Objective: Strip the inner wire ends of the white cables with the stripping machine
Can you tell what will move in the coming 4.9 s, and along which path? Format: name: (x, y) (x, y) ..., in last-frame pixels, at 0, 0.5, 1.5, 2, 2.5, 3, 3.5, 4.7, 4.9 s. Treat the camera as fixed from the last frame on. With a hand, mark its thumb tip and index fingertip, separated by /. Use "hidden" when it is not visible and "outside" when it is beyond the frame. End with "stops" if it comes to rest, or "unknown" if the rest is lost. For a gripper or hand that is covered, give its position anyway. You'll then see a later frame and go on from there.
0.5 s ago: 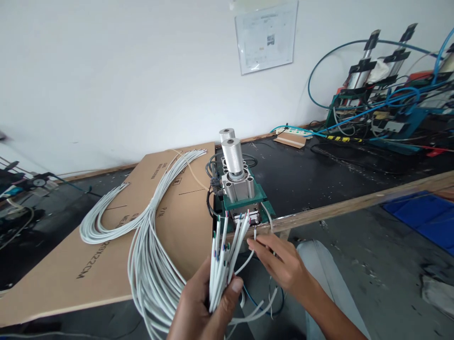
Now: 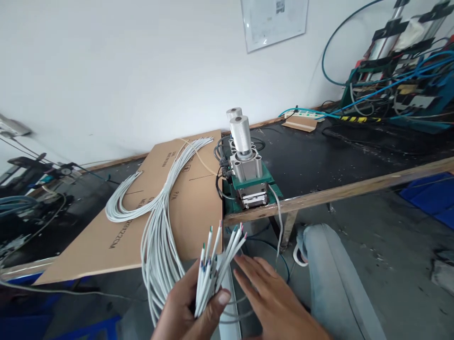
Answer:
bundle of white cables: (166, 246) (159, 254) (163, 251) (164, 251) (166, 250) (166, 251) (166, 248) stops
right hand: outside/(231, 275) (227, 306)/(210, 286) (264, 253)/(272, 281) (257, 256)/(258, 273) (256, 256)/(266, 286) (260, 265)/(277, 290) (255, 261)/(253, 286) (254, 257)/(251, 280) (256, 257)/(251, 280)

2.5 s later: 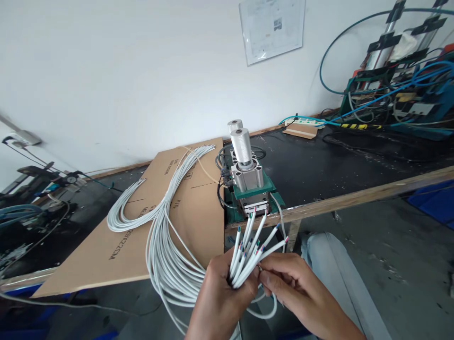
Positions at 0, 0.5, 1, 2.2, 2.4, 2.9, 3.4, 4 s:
bundle of white cables: (166, 263) (167, 263) (167, 260) (166, 259) (167, 258) (167, 259) (167, 255) (168, 250)
left hand: (258, 270)/(256, 283) (257, 281)/(257, 290) (258, 271)/(252, 284) (261, 257)/(255, 284) (259, 257)/(255, 288) (262, 258)/(254, 278) (259, 253)/(251, 273) (254, 248)/(245, 241)
right hand: (259, 270)/(269, 302) (263, 280)/(281, 307) (258, 274)/(256, 301) (257, 270)/(253, 295) (259, 271)/(254, 295) (260, 268)/(257, 293) (277, 291)/(260, 283) (264, 224)/(254, 215)

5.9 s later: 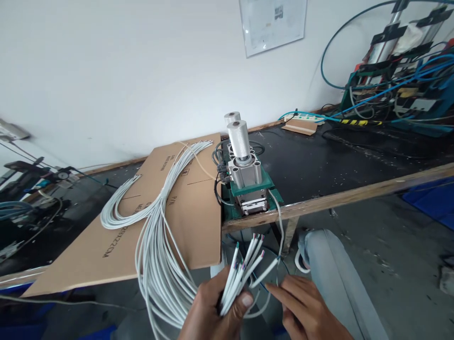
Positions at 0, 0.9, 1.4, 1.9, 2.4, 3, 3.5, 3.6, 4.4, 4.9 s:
right hand: (286, 298)/(264, 286) (249, 281)/(265, 308) (251, 286)/(252, 304) (261, 296)/(253, 314) (254, 286)/(260, 309) (251, 285)/(248, 301) (250, 284)/(249, 300) (251, 284)/(249, 300) (250, 283)/(249, 299) (250, 279)/(248, 296)

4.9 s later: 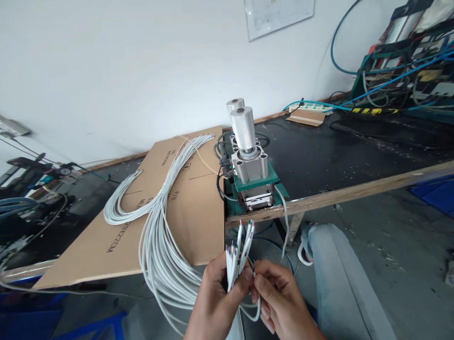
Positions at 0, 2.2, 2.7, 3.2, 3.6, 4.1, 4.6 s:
right hand: (256, 276)/(253, 292) (266, 217)/(255, 208) (279, 245)/(267, 237) (277, 302)/(263, 288) (274, 246)/(266, 257) (257, 272)/(271, 305) (254, 279)/(267, 306)

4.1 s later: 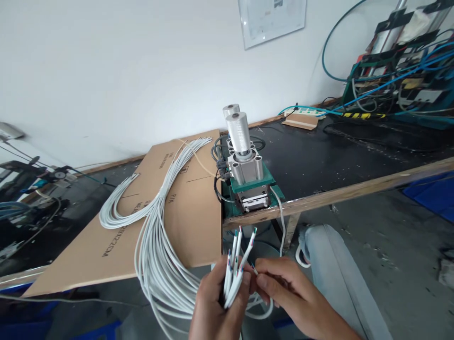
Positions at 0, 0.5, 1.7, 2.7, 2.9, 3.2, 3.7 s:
left hand: (252, 267)/(252, 281) (250, 270)/(249, 288) (255, 286)/(259, 295) (249, 266)/(245, 288) (251, 263)/(246, 290) (248, 262)/(245, 279) (246, 261)/(244, 283)
right hand: (253, 272)/(267, 305) (250, 279)/(263, 307) (265, 288)/(264, 306) (252, 279)/(251, 309) (251, 276)/(254, 306) (251, 276)/(256, 307) (251, 272)/(253, 303)

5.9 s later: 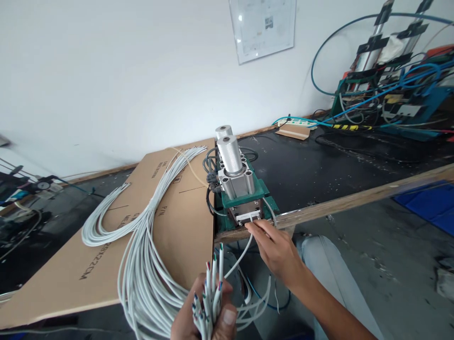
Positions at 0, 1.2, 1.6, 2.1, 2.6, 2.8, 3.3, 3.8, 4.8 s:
bundle of white cables: (143, 271) (136, 282) (133, 288) stops
right hand: (259, 231)/(244, 225) (271, 328)/(248, 312) (262, 283)/(250, 303) (236, 319)/outside (239, 321)/outside (242, 317)/outside (243, 317)/outside (241, 319)/outside (256, 327)/outside

